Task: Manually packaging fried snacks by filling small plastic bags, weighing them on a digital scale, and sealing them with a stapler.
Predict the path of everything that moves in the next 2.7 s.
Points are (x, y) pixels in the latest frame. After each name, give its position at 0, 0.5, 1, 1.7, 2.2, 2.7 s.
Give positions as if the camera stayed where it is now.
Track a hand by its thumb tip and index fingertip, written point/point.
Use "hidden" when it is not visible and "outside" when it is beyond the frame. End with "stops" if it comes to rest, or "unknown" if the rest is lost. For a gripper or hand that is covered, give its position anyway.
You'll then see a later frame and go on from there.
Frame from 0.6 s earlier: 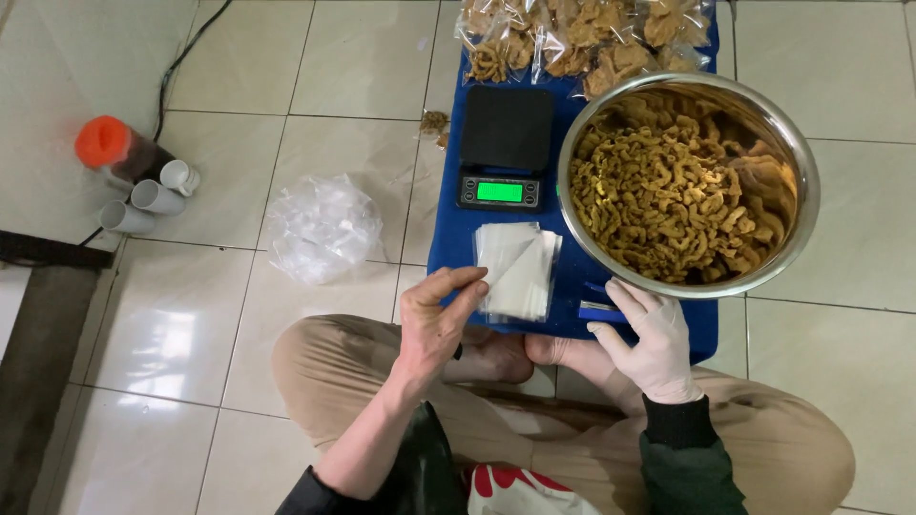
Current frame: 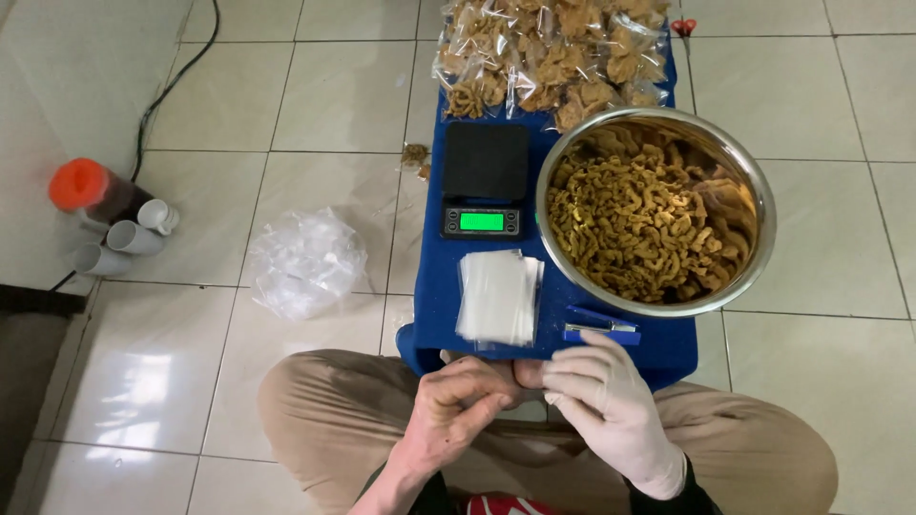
small clear plastic bag: (518, 369) (529, 350) (527, 345) (531, 359) (533, 346) (545, 349)
left hand: (504, 401)/(510, 395) (494, 379)/(494, 378) (521, 388)/(520, 385) (514, 376)/(505, 379) (548, 386)/(541, 389) (567, 380)/(554, 384)
right hand: (546, 401)/(545, 375) (558, 380)/(566, 354) (517, 412)/(530, 364) (553, 379)/(557, 355) (541, 402)/(550, 362) (575, 387)/(569, 360)

